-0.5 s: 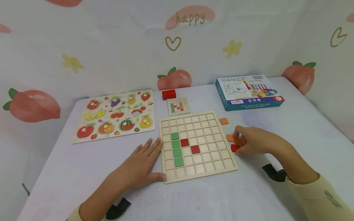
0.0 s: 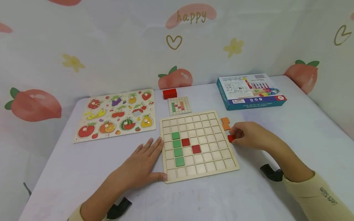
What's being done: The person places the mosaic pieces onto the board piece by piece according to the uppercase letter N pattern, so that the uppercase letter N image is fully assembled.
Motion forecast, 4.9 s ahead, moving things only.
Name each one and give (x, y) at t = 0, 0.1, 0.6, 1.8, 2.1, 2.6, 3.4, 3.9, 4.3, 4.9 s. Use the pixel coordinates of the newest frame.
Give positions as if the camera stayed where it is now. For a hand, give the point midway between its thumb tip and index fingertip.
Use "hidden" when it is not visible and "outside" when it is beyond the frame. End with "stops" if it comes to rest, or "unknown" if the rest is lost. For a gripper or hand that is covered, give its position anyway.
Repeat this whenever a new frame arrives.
red square tile: (231, 139) (232, 139) (234, 141) (208, 152) (208, 154) stops
right hand: (230, 142) (231, 143) (234, 141) (210, 151) (209, 152) (208, 155) (230, 131) (231, 134) (231, 132) (229, 128)

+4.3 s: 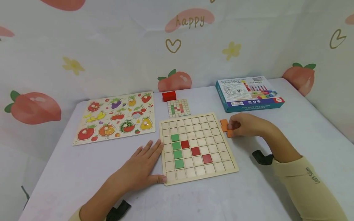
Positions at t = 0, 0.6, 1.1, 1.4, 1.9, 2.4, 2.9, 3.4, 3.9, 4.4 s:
orange square tile: (230, 134) (228, 132) (224, 133) (219, 135) (206, 147) (204, 149) stops
right hand: (229, 134) (228, 130) (225, 131) (220, 134) (207, 145) (206, 148) (211, 139) (223, 128) stops

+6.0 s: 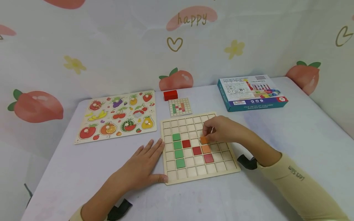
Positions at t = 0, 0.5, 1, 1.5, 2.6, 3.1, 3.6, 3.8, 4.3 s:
orange square tile: (225, 120) (225, 120) (226, 120) (226, 124) (228, 128) (226, 127) (213, 127) (207, 130) (201, 133)
right hand: (205, 139) (205, 138) (226, 121) (226, 126) (228, 130) (227, 127) (214, 128) (208, 130) (201, 132)

